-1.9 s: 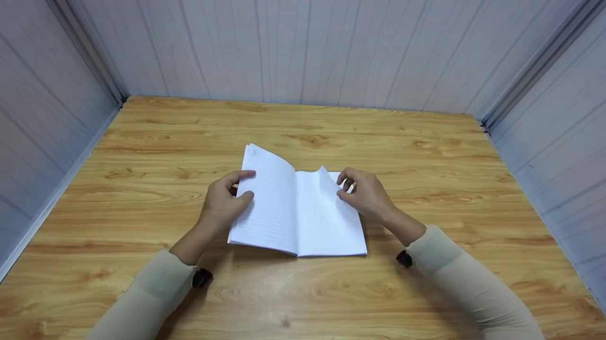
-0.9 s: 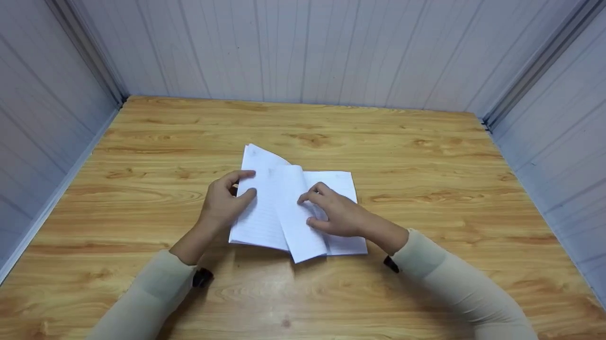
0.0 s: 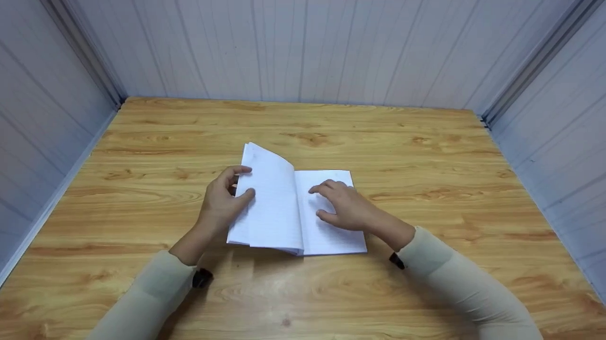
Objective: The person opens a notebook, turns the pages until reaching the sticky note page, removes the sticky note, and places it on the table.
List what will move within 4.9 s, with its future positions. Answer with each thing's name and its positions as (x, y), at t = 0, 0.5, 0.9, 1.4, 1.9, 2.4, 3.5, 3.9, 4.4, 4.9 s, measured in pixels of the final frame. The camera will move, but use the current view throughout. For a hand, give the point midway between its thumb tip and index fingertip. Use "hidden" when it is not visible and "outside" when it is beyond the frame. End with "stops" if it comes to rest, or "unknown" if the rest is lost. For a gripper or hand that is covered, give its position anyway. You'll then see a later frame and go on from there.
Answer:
right hand: (311, 201) (331, 185) (336, 186) (333, 185) (336, 174) (336, 173) (299, 209) (291, 217) (320, 188) (339, 184)

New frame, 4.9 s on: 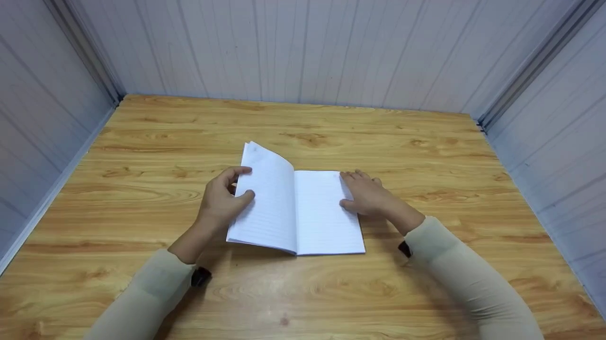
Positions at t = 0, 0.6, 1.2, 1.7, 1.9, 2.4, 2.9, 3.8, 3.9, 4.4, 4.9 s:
right hand: (338, 185) (334, 185) (341, 178) (333, 181) (321, 185) (303, 199) (293, 208) (336, 185) (336, 185) (333, 182) (342, 175)

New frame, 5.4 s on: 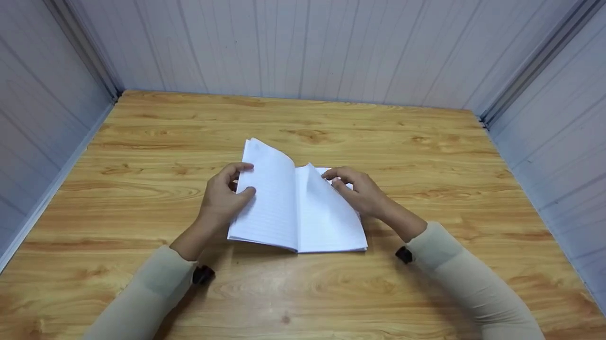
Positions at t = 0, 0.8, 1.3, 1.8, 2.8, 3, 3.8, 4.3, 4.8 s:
right hand: (324, 177) (300, 212) (319, 193) (337, 185) (339, 173) (342, 175) (299, 204) (297, 212) (317, 199)

